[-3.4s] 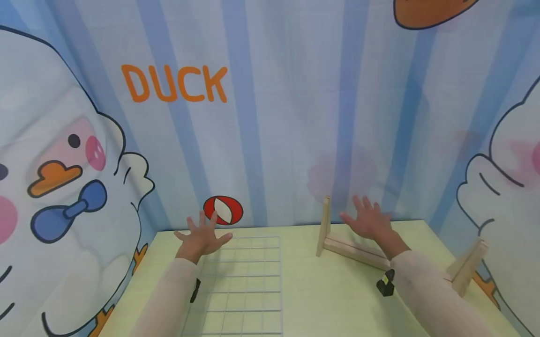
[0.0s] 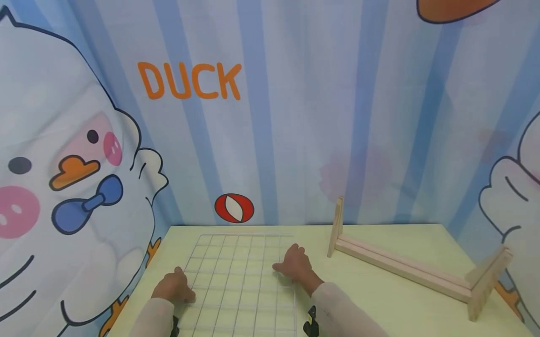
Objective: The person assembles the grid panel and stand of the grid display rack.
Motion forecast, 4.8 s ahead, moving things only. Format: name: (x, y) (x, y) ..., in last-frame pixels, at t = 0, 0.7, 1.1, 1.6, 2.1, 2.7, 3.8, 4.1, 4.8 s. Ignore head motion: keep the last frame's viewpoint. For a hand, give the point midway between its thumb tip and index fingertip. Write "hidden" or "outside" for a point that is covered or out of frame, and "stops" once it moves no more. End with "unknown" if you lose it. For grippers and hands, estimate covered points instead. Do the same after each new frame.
white wire grid panel: (240, 282) (246, 270) (249, 257) (250, 238) (250, 220) (245, 200) (252, 194) stops
left hand: (189, 274) (195, 263) (199, 251) (200, 237) (201, 222) (196, 208) (208, 201) (230, 199) (257, 195)
right hand: (282, 253) (290, 234) (294, 221) (296, 201) (299, 185) (297, 169) (306, 166) stops

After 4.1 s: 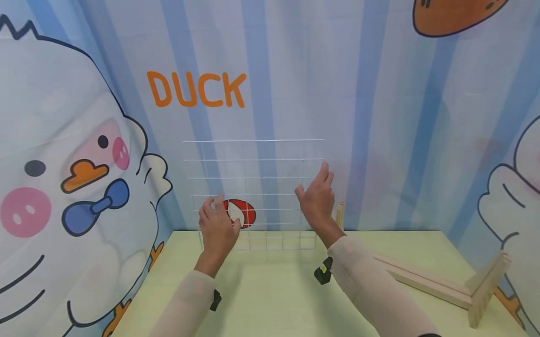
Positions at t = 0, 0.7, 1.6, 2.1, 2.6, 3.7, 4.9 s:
white wire grid panel: (255, 199) (252, 200) (250, 202) (251, 204) (251, 204) (246, 203) (241, 204)
left hand: (233, 203) (260, 200) (252, 199) (247, 197) (252, 202) (249, 202) (245, 204)
right hand: (308, 172) (304, 173) (302, 175) (303, 176) (303, 176) (311, 180) (406, 208)

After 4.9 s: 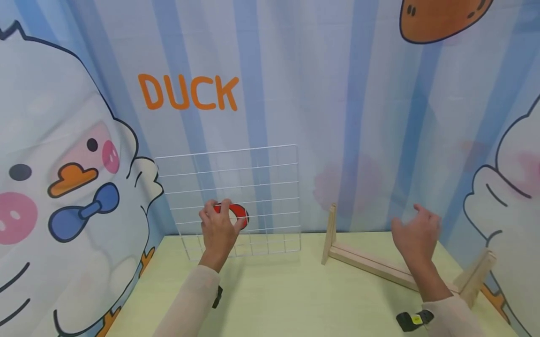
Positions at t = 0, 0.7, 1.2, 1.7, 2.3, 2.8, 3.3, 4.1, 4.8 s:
wooden rack stand: (391, 272) (391, 272) (391, 272) (390, 270) (382, 267) (372, 261) (357, 258) (333, 253) (310, 252)
right hand: (396, 209) (456, 232) (471, 250) (474, 248) (461, 238) (439, 226) (417, 218) (385, 209) (362, 206)

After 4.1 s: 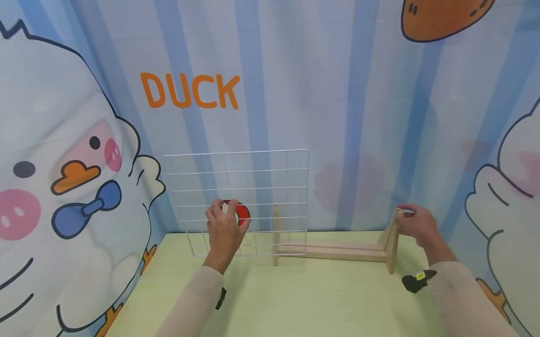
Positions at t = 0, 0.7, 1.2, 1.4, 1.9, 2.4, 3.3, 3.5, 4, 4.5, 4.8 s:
white wire grid panel: (243, 208) (246, 208) (249, 206) (250, 205) (251, 205) (250, 204) (255, 178) (261, 171) (274, 155) (285, 156) (286, 158)
wooden rack stand: (333, 252) (310, 250) (296, 250) (291, 251) stops
left hand: (244, 207) (247, 207) (250, 207) (251, 206) (252, 207) (251, 206) (257, 183) (261, 176) (274, 161) (283, 160) (283, 161)
right hand: (386, 208) (363, 205) (346, 205) (341, 206) stops

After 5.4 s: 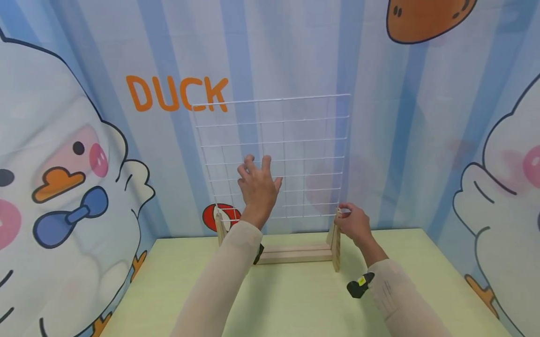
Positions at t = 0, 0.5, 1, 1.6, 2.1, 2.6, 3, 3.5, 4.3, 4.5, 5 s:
white wire grid panel: (275, 164) (275, 173) (279, 177) stops
left hand: (274, 168) (274, 174) (277, 177) (276, 178) (275, 182) (276, 182) (276, 182) (275, 181) (270, 175) (255, 169) (221, 158)
right hand: (331, 210) (331, 210) (332, 210) (331, 210) (332, 210) (334, 200) (337, 166) (328, 149) stops

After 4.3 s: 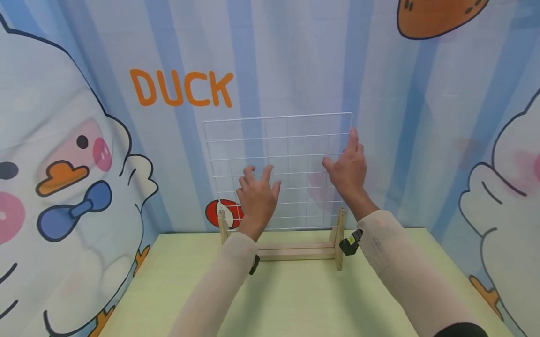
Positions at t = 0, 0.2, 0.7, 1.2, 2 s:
left hand: (274, 173) (259, 166) (225, 154) (223, 148) unknown

